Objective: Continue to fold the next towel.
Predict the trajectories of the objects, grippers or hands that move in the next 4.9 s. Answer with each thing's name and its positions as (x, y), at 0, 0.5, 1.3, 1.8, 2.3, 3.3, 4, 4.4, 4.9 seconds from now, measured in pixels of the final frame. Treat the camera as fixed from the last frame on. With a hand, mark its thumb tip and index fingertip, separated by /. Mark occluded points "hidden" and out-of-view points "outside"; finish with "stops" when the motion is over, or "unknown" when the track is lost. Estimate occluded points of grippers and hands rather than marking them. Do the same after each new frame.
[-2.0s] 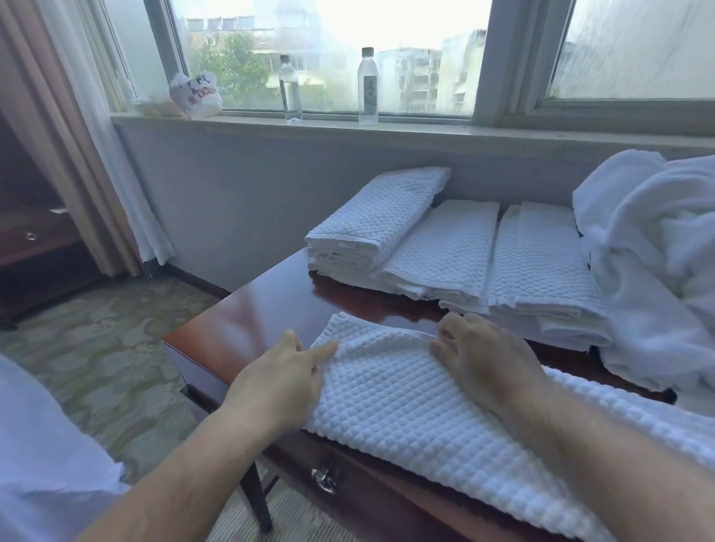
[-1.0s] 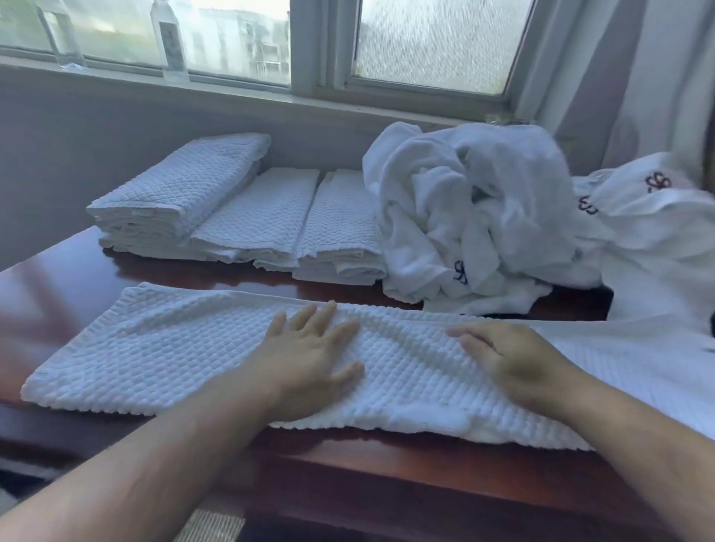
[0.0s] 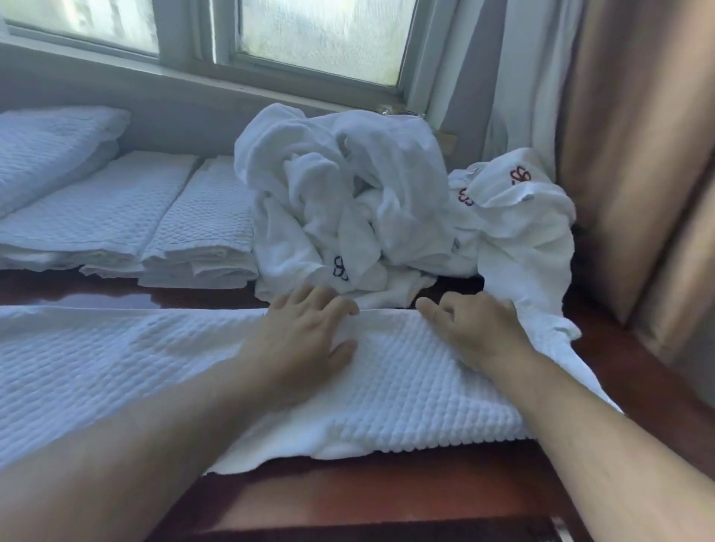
white waffle-textured towel: (302, 391) (325, 372) (320, 371) (316, 370) (314, 362) (131, 359) (42, 383) (58, 380) (88, 383)
left hand: (357, 336)/(358, 307) (455, 356)/(456, 321) (469, 387)/(463, 334) (462, 386)/(458, 335) (445, 357)/(454, 351) (87, 277)/(90, 289) outside outside (11, 343)/(27, 290)
right hand: (422, 298)/(445, 330) (538, 324)/(577, 348) (556, 328)/(554, 329) (536, 354)/(574, 363) (586, 389)/(583, 394) (106, 332)/(96, 322) (27, 366)/(30, 355) (58, 343)/(53, 334) (87, 340)/(124, 297)

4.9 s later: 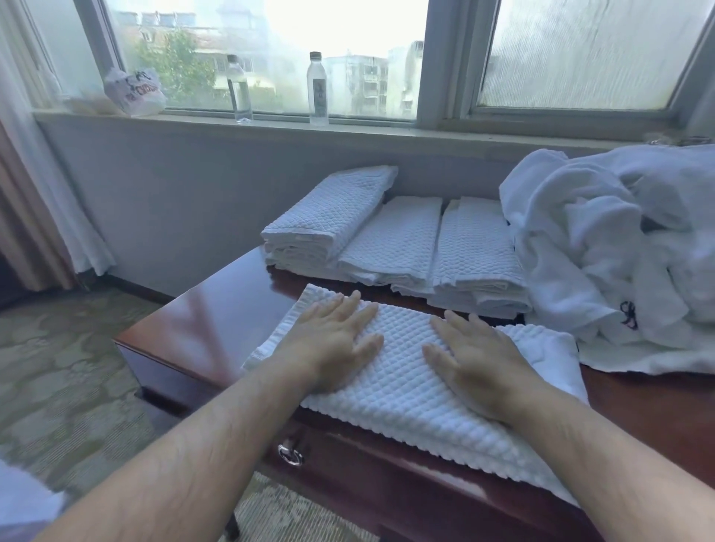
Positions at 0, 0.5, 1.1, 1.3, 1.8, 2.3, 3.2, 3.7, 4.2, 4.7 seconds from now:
white waffle-textured towel: (413, 374) (424, 374) (426, 376) (430, 387) (424, 369) (428, 308) (407, 230) (411, 231) (410, 228) (411, 223)
left hand: (379, 335)/(375, 298) (384, 340)/(374, 301) (381, 340)/(368, 302) (382, 344)/(369, 307) (390, 351)/(378, 324) (403, 331)/(393, 329) (374, 228)/(356, 223) (379, 234)/(362, 216) (372, 228)/(366, 215) (399, 232)/(388, 214)
right hand: (424, 343)/(430, 313) (533, 357)/(566, 333) (667, 361)/(543, 357) (554, 385)/(498, 369) (466, 373)/(477, 343) (482, 273)/(479, 245) (438, 204)/(441, 215) (441, 201)/(437, 204) (445, 201)/(452, 200) (429, 209)/(440, 201)

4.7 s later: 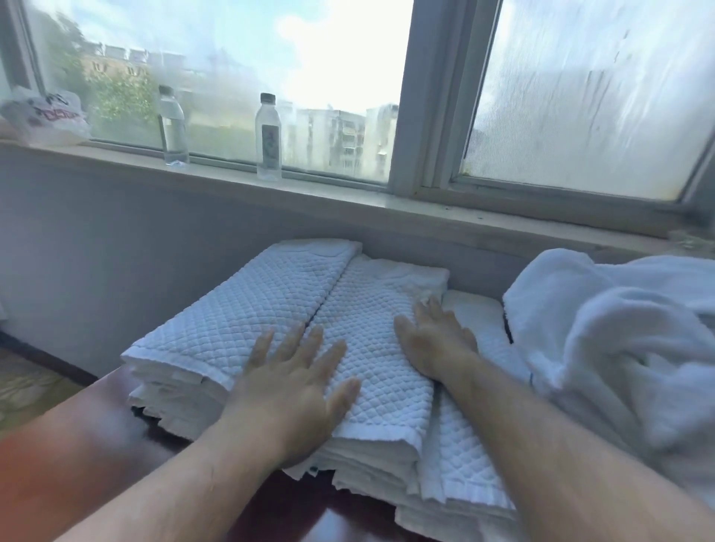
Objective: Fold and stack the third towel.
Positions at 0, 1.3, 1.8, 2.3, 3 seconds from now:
white waffle-textured towel: (374, 341) (352, 318) stops
left hand: (352, 374)/(340, 327) outside outside outside outside
right hand: (401, 314)/(417, 297) outside outside outside outside

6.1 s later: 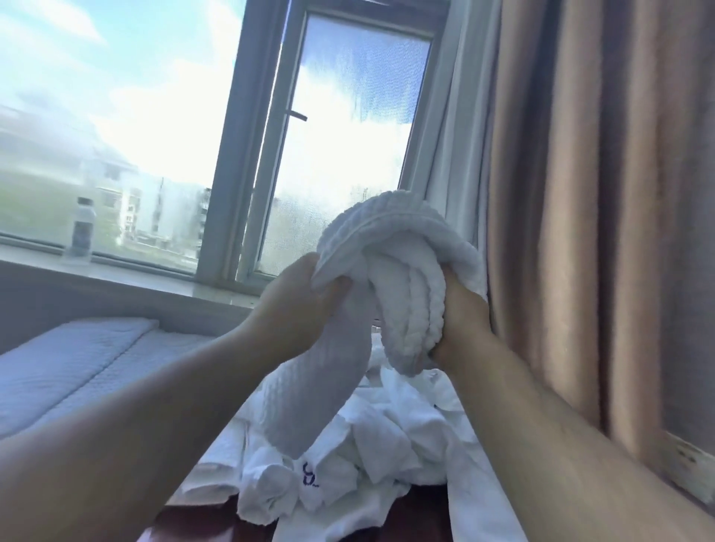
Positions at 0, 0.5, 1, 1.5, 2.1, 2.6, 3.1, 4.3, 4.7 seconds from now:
white waffle-textured towel: (374, 279) outside outside outside outside outside outside outside outside
left hand: (349, 275)/(340, 288) outside/(209, 534) outside/(242, 534) outside outside outside outside outside (21, 525)/(5, 528)
right hand: (430, 264)/(422, 286) (333, 537)/(357, 514) (304, 533)/(337, 505) (328, 517)/outside (301, 541)/outside (348, 511)/(354, 536) outside outside outside

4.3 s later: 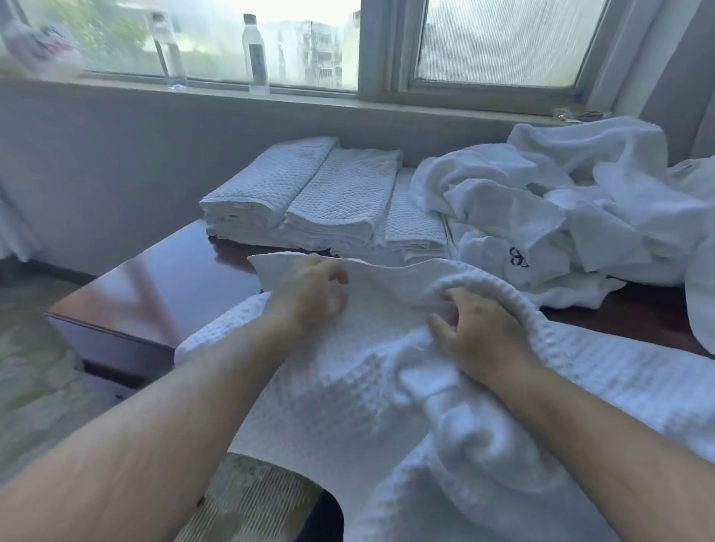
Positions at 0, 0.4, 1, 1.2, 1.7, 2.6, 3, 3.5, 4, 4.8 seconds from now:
white waffle-textured towel: (436, 391) (427, 392) (412, 395) (415, 398) (455, 407) (469, 405) (465, 402) (471, 412) (481, 408) (485, 415)
left hand: (349, 301)/(346, 277) (313, 260)/(298, 267) (314, 288)/(272, 271) (315, 284)/(314, 263) (497, 339)/(487, 298) (529, 316)/(536, 320) (518, 301)/(529, 280) (541, 315)/(521, 294) (549, 359)/(518, 319) (530, 309)/(540, 321)
right hand: (430, 312)/(446, 296) (391, 338)/(399, 297) (372, 337)/(369, 299) (371, 334)/(369, 306) (531, 344)/(542, 335) (630, 320)/(645, 312) (605, 293)/(613, 310) (613, 310)/(633, 314) (634, 294)/(612, 282) (623, 327)/(619, 321)

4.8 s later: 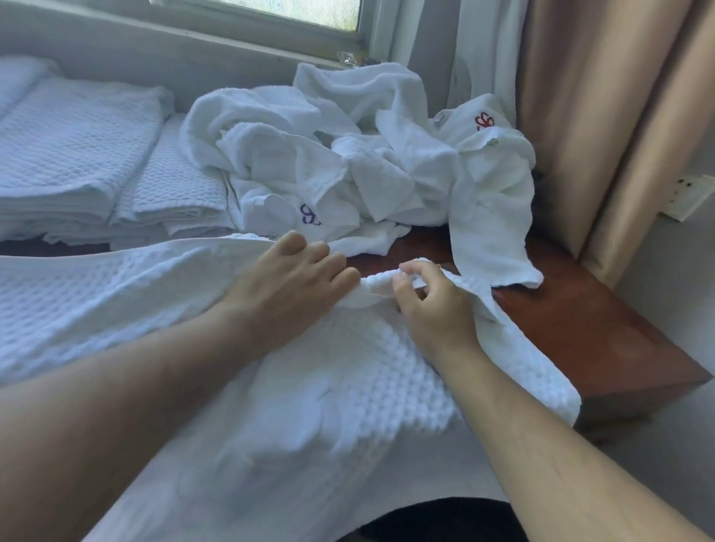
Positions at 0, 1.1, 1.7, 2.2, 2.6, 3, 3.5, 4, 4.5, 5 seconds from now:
white waffle-textured towel: (285, 402) (286, 397) (301, 422) (308, 425) (307, 425) (249, 418) (242, 374) (217, 392) (208, 395) (176, 415)
left hand: (314, 274)/(328, 284) (334, 316)/(329, 283) (372, 336)/(356, 327) (377, 361)/(383, 335) (365, 364)/(376, 332) (205, 340)/(165, 300) (208, 289)/(189, 253) (86, 344)/(109, 284) (63, 320)/(65, 279) outside
right hand: (401, 273)/(399, 267) (434, 271)/(427, 268) (481, 280)/(488, 288) (488, 299)/(493, 272) (386, 309)/(392, 288) (301, 278)/(293, 286) (219, 285)/(254, 269) (219, 322)/(230, 261) (174, 328)/(236, 297) (156, 351)/(193, 333)

